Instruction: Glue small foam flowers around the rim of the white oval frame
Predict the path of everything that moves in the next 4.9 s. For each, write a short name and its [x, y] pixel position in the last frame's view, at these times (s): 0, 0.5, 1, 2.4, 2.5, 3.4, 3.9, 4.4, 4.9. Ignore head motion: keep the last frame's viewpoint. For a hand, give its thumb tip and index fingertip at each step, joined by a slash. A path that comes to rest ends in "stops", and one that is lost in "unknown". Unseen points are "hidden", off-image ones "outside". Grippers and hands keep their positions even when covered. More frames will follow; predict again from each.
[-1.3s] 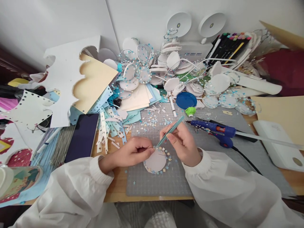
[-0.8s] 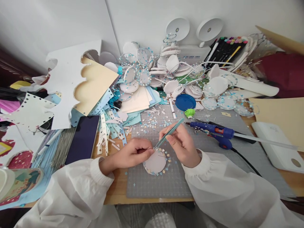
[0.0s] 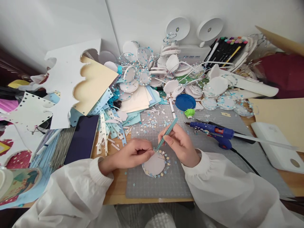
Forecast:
left hand: [155, 152]/[142, 158] [156, 152]/[141, 157] [154, 152]/[140, 157] [154, 152]/[148, 160] [154, 152]/[148, 160] [159, 162]/[148, 164] [152, 143]/[150, 141] [149, 137]/[145, 141] [149, 140]/[145, 145]
right hand: [165, 135]/[164, 138] [168, 130]/[167, 132] [164, 134]/[165, 137] [164, 135]/[166, 137] [163, 136]/[165, 137] [170, 127]/[169, 126] [166, 133]/[166, 130] [165, 134]/[164, 131] [164, 137]/[164, 133]

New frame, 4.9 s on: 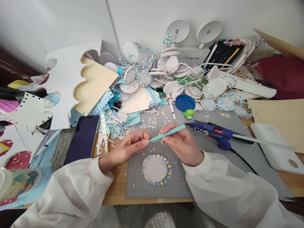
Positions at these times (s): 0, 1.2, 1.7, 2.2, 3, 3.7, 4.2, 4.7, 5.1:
teal tweezers: [168, 133] [168, 137] [167, 138] [175, 126] [167, 135] [168, 139] [172, 136] [175, 133] [175, 129]
white oval frame with flowered wire rim: [156, 170] [156, 170] [153, 168] [143, 161] [148, 160] [151, 154] [153, 159] [157, 169] [157, 169]
left hand: [149, 141]/[145, 146] [149, 149]/[145, 149] [145, 147]/[140, 149] [139, 134]/[133, 141] [139, 131]/[135, 138] [135, 126]/[132, 131] [146, 133]/[151, 130] [152, 142]/[159, 140] [152, 145]/[148, 150]
right hand: [164, 137]/[164, 134] [166, 139]/[167, 139] [165, 141]/[165, 140] [176, 130]/[176, 125] [160, 138]/[163, 137] [161, 142]/[165, 142] [165, 135]/[169, 138] [172, 130]/[173, 132] [170, 130]/[170, 131]

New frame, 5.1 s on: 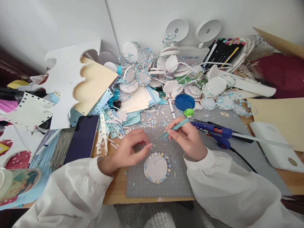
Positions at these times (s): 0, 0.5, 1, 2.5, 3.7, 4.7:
teal tweezers: [175, 128] [177, 128] [165, 139] [161, 142] [166, 137] [173, 127]
white oval frame with flowered wire rim: [157, 167] [159, 162] [156, 161] [150, 164] [151, 164] [157, 173]
left hand: [152, 144]/[148, 149] [152, 146]/[143, 156] [149, 140]/[140, 154] [150, 140]/[142, 152] [149, 140]/[140, 152] [159, 162]/[149, 168]
right hand: [170, 129]/[170, 130] [176, 126]/[177, 127] [164, 140]/[164, 139] [158, 144]/[160, 144] [163, 139]/[164, 138] [172, 126]/[175, 127]

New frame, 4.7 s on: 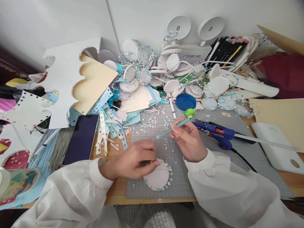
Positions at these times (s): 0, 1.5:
left hand: [159, 163]/[149, 170] [152, 139]/[151, 143]
right hand: [173, 126]/[175, 128] [170, 132]/[175, 133]

